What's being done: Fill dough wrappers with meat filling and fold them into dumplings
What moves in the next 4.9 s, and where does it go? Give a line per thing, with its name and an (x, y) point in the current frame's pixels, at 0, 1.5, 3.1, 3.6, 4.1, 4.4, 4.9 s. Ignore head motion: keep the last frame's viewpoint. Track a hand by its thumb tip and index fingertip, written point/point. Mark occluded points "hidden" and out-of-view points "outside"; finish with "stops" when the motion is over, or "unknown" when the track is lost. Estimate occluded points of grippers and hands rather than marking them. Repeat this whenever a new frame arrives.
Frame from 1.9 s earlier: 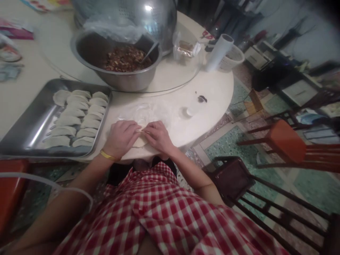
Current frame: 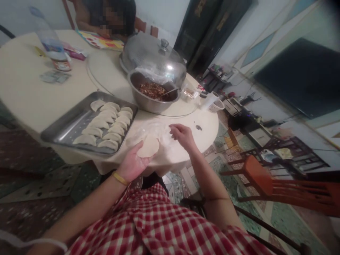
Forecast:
round dough wrapper: (149, 147) (153, 127) hidden hidden hidden (146, 124) (148, 122)
metal spoon: (169, 92) hidden hidden hidden (146, 86) (162, 91) (162, 107)
left hand: (144, 143)/(152, 137) (147, 124)/(156, 122) unknown
right hand: (171, 128)/(167, 127) (151, 80)/(151, 86) (147, 82)/(144, 85) (147, 84)/(148, 92) (157, 82)/(156, 82) (173, 78)/(170, 84) (172, 110)/(166, 109)

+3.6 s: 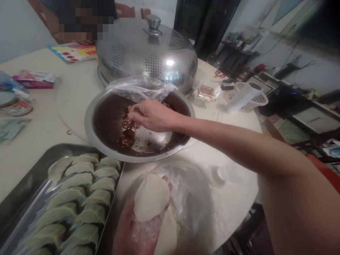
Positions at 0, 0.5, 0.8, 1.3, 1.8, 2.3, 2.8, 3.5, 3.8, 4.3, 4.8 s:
round dough wrapper: hidden hidden (141, 188) (143, 190) (144, 191) (144, 193) (146, 195) (147, 190) (155, 211) (182, 247) outside
metal spoon: hidden (130, 116) (155, 135) (154, 220) (160, 195) (133, 101) (135, 94) (145, 100) stops
right hand: (128, 114)/(133, 127) (149, 100)/(145, 105) (175, 100)/(171, 117) (186, 241)/(167, 245) (218, 201)/(195, 196) (134, 94)/(136, 102) (138, 91)/(140, 99) (152, 88)/(156, 83) (257, 229)/(239, 210) (241, 164)/(230, 160) (283, 183)/(240, 165)

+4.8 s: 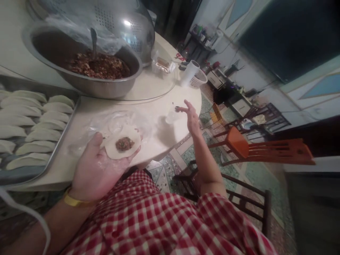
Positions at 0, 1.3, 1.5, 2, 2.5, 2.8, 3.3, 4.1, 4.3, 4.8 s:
round dough wrapper: (123, 144) (129, 144) (129, 140) (129, 139) (131, 142) (130, 141) (126, 146) (143, 151) (143, 149) (145, 146)
left hand: (102, 131)/(119, 123) (112, 130)/(129, 125) (117, 129)/(131, 127) (118, 129)/(130, 126) (117, 129)/(129, 121) (117, 128)/(132, 120) (118, 131)/(138, 130) (124, 131)/(152, 131) (122, 130)/(150, 132) (126, 128)/(151, 130)
right hand: (187, 107)/(174, 109) (163, 122)/(155, 122) (176, 109)/(171, 111) (183, 110)/(174, 111) (156, 142)/(141, 137) (144, 163)/(136, 148) (132, 178)/(123, 157) (146, 137)/(129, 142) (164, 112)/(153, 115) (174, 110)/(170, 112)

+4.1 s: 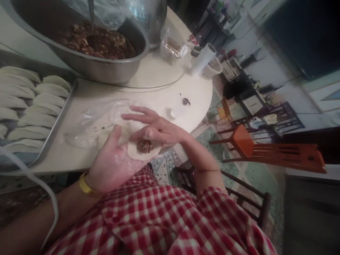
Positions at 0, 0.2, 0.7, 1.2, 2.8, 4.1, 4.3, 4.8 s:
round dough wrapper: (144, 147) (144, 144) (146, 142) (128, 146) (130, 147) (131, 146) (130, 144) (128, 142)
left hand: (124, 123)/(155, 125) (122, 122)/(153, 126) (126, 119)/(154, 123) (117, 121)/(144, 128) unknown
right hand: (147, 134)/(129, 135) (170, 104)/(157, 106) (182, 103)/(177, 104) (123, 171)/(121, 142) (139, 157)/(138, 157) (136, 143)/(136, 143) (135, 140)/(137, 139) (133, 141)/(126, 140)

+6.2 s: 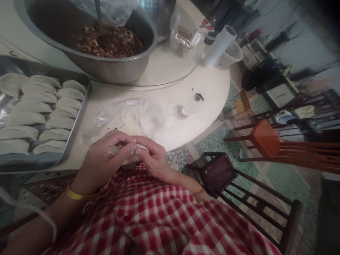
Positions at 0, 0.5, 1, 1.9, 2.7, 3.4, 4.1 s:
right hand: (134, 150)/(128, 141) (139, 145)/(134, 137) (138, 148)/(131, 141) (142, 145)/(137, 139) (137, 149)/(135, 145) (139, 144)/(134, 141) (133, 151)/(130, 147)

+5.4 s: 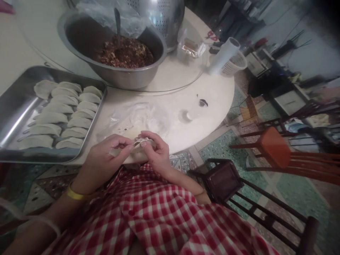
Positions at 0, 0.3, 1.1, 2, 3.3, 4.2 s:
round dough wrapper: (136, 147) (134, 149) (133, 147) (129, 146) (129, 142) (125, 144)
left hand: (130, 145)/(131, 146) (132, 146)/(132, 149) (130, 144)/(131, 145) (124, 145)/(124, 147) (135, 140)/(135, 134) (122, 143)/(119, 144)
right hand: (140, 143)/(141, 135) (141, 143)/(138, 143) (135, 145)/(135, 143) (135, 143)/(130, 135) (136, 139)/(129, 116) (136, 146)/(135, 145)

